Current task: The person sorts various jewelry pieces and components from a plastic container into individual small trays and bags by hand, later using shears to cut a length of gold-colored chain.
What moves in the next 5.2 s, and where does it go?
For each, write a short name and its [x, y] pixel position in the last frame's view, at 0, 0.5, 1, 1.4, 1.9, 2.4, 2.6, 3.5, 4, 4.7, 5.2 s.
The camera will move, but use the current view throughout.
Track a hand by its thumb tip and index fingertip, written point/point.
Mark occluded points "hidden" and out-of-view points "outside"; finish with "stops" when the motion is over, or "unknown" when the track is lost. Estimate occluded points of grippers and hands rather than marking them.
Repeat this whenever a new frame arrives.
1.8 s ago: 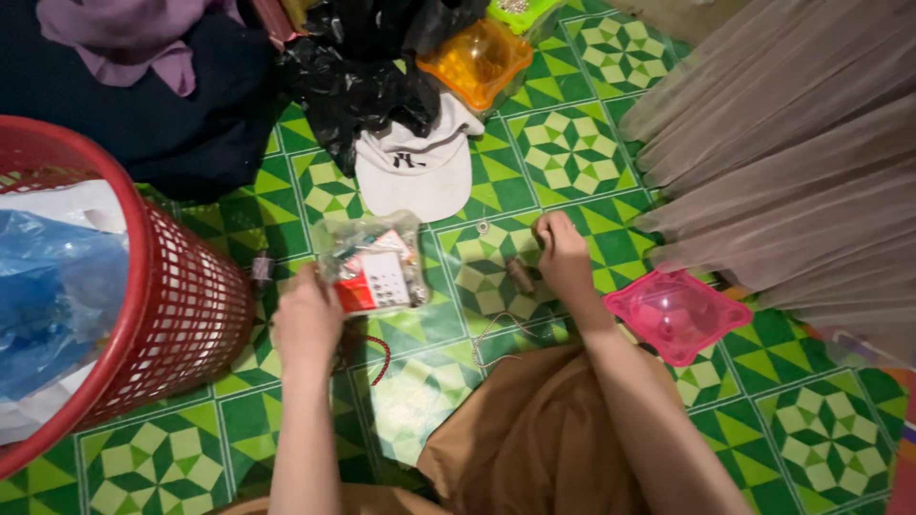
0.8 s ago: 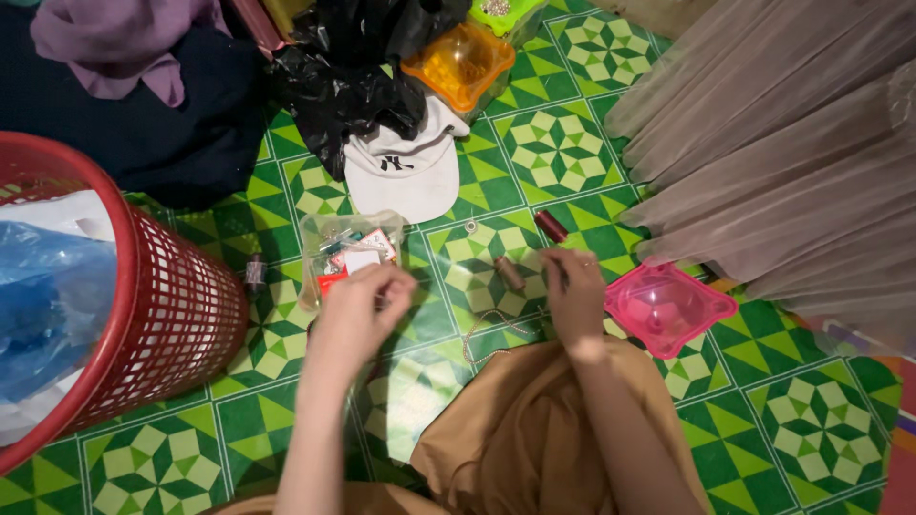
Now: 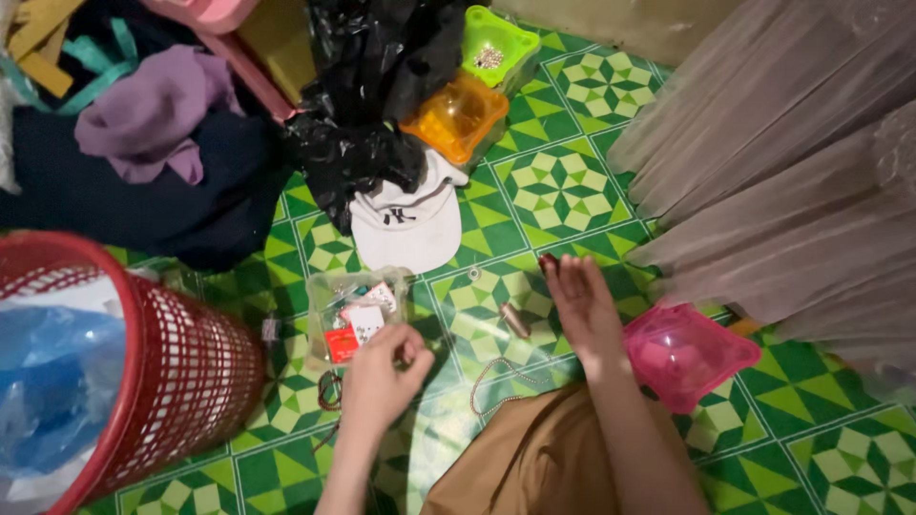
lime green lid with beads: [494, 50] [494, 50] [516, 3] [545, 27] [549, 129] [501, 188] [494, 175] [434, 364] [424, 412] [401, 396] [403, 395]
clear plastic box of bead strings: [521, 74] [521, 74] [542, 27] [575, 57] [569, 166] [528, 226] [522, 226] [505, 357] [463, 413] [434, 419] [428, 398]
left hand: [423, 353]/[416, 351] [509, 117]/[499, 90] [526, 50]/[522, 45] [560, 81]/[559, 81] [534, 182]/[522, 167] [502, 243]/[494, 242] [487, 247]/[476, 242] [411, 429]/[393, 408] [405, 489]/[391, 477] [391, 473]/[368, 460] [365, 429]/[346, 441]
right hand: [590, 263]/[583, 265] [558, 253]/[553, 257] [540, 264]/[536, 264] [540, 259]/[537, 264] [572, 250]/[566, 259] [584, 250]/[579, 259] [590, 254]/[588, 262] [567, 271]/[567, 272] [525, 336]/[527, 330] [535, 378]/[532, 374] [530, 375]/[531, 367]

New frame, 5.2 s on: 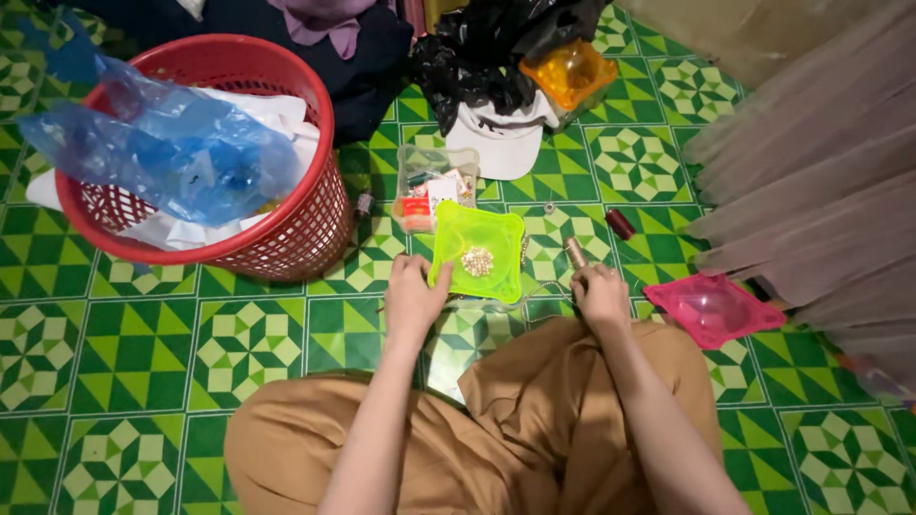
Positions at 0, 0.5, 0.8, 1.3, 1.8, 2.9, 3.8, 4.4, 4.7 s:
lime green lid with beads: [478, 253] [423, 263] [397, 283] [388, 307] [385, 309] [406, 304] stops
small clear plastic bag: hidden [489, 257] [489, 257] [495, 260] [521, 253] [420, 230] hidden hidden hidden
left hand: [447, 263]/[425, 271] [383, 276]/[370, 271] [365, 303]/[349, 289] [354, 319]/[336, 303] [360, 312]/[330, 301] [419, 253]/[404, 248] [396, 241]/[394, 229] [369, 245]/[368, 235] [374, 242]/[372, 232]
right hand: [575, 283]/[577, 277] [579, 279]/[581, 273] [588, 301]/[584, 284] [502, 278]/[504, 260] [542, 248]/[543, 252] [423, 241]/[424, 235] [386, 117]/[384, 100] [516, 266]/[510, 258] [499, 269]/[494, 258]

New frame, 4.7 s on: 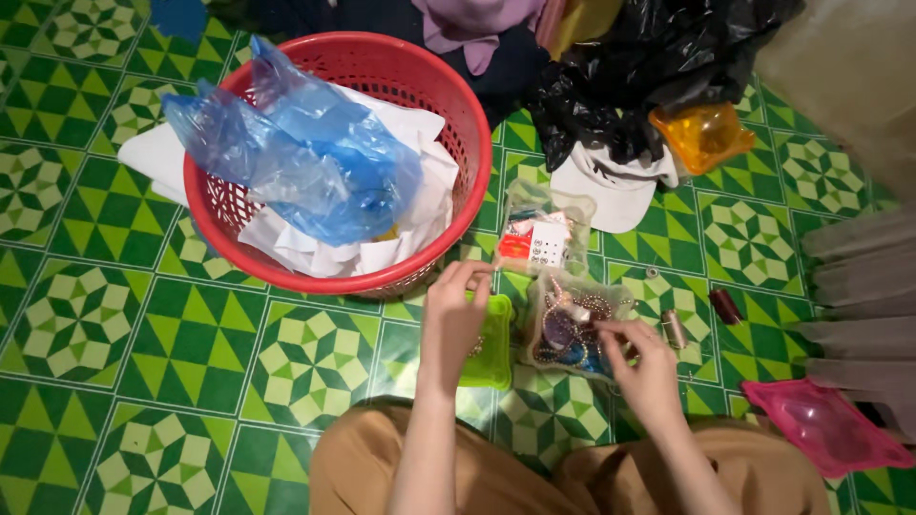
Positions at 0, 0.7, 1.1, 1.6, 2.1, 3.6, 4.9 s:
small bag of purple beads: [560, 330] [560, 330] [560, 330] [560, 330] [560, 330] [560, 330] [583, 337]
left hand: [487, 278]/[488, 266] [436, 342]/[433, 279] [437, 345]/[442, 283] [441, 344]/[442, 294] [441, 345]/[444, 296] [435, 342]/[437, 293] [536, 356]/[527, 327]
right hand: [606, 337]/[602, 323] [587, 362]/[584, 348] [586, 362]/[585, 350] [548, 389]/[542, 365] [479, 386]/[470, 351] [488, 376]/[481, 339] [603, 352]/[602, 351]

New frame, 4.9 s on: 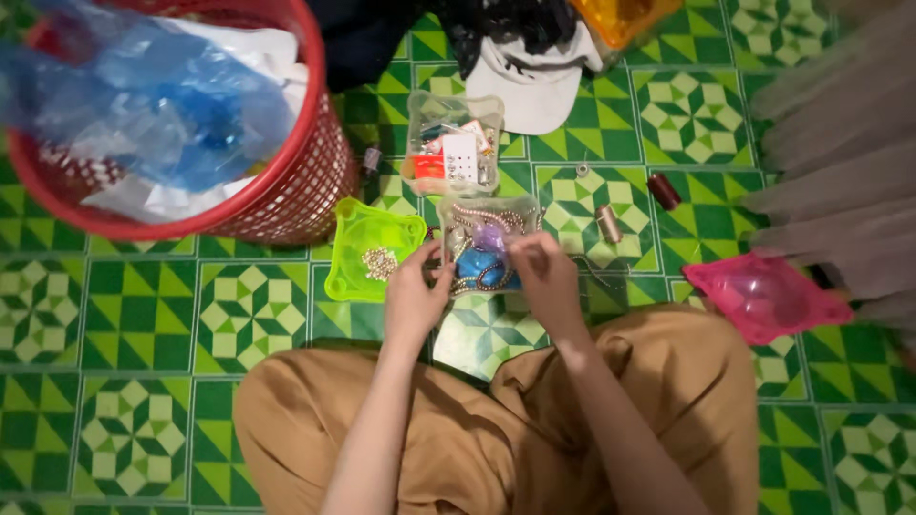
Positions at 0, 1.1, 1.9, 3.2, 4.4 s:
small bag of purple beads: [491, 239] [503, 277] [498, 288] [484, 141] [484, 141]
small knotted blue bag: [484, 270] [484, 270] [484, 270] [484, 270] [511, 296]
left hand: [451, 267]/[441, 240] [481, 283]/[485, 266] [467, 279]/[464, 271] [430, 143]/[396, 113] [484, 312]/[499, 266]
right hand: [511, 249]/[512, 249] [525, 269]/[523, 267] [519, 275]/[517, 270] [556, 260]/[554, 243] [519, 287]/[520, 279]

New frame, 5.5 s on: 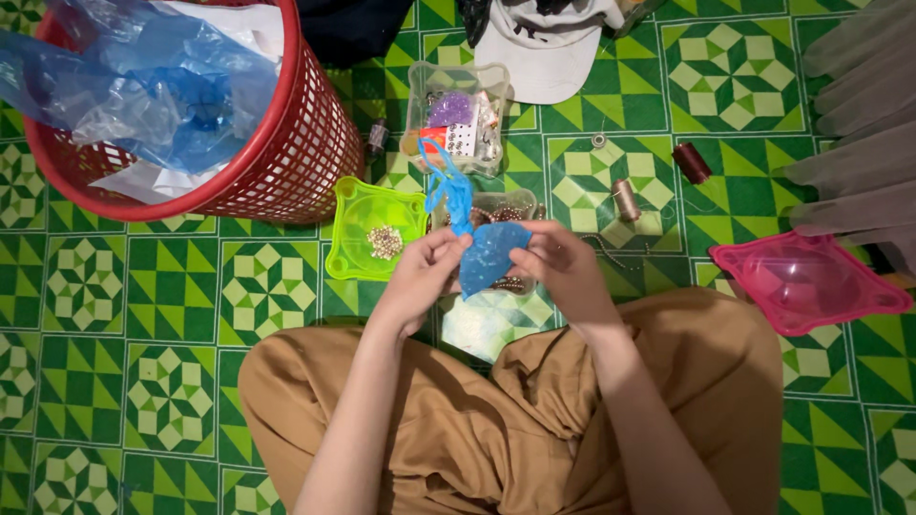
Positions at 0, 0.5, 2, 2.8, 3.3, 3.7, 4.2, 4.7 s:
small knotted blue bag: [487, 249] [486, 254] [542, 202] [564, 198] stops
gold bead chain: [610, 255] [610, 255] hidden hidden hidden hidden hidden [348, 294]
left hand: [466, 241]/[475, 247] [466, 244]/[482, 249] [441, 238]/[446, 224] [459, 271]/[468, 259] [471, 251]/[473, 244] [451, 252]/[457, 240] [316, 250]/[324, 236] [167, 253]/[177, 237]
right hand: [516, 255]/[514, 227] [514, 257]/[516, 237] [566, 225]/[572, 215] [558, 238]/[563, 220] [570, 218]/[568, 207] [481, 271]/[477, 246] [447, 264]/[439, 257] [486, 259]/[482, 247]

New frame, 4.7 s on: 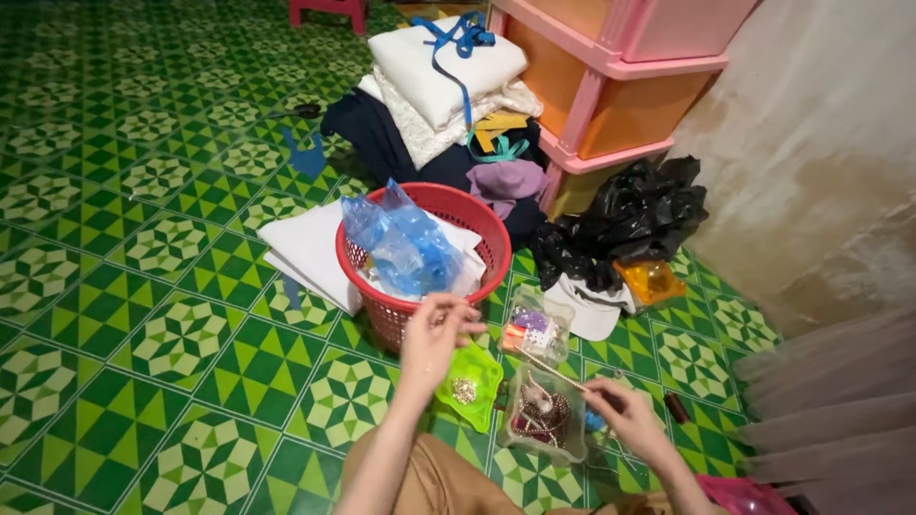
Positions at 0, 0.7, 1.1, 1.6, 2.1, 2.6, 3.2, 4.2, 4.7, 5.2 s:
gold bead chain: [551, 370] [525, 376] [460, 391] [247, 457] outside [119, 477] [83, 513] outside outside outside
left hand: [459, 309]/[465, 304] [399, 302]/[404, 293] [303, 329]/[308, 321] outside outside outside outside outside outside outside
right hand: [590, 397]/[582, 391] [598, 410]/[592, 405] [550, 405]/[542, 401] [397, 413]/[386, 406] [217, 444]/[226, 432] [235, 371]/[243, 370] [197, 433]/[201, 433] unknown

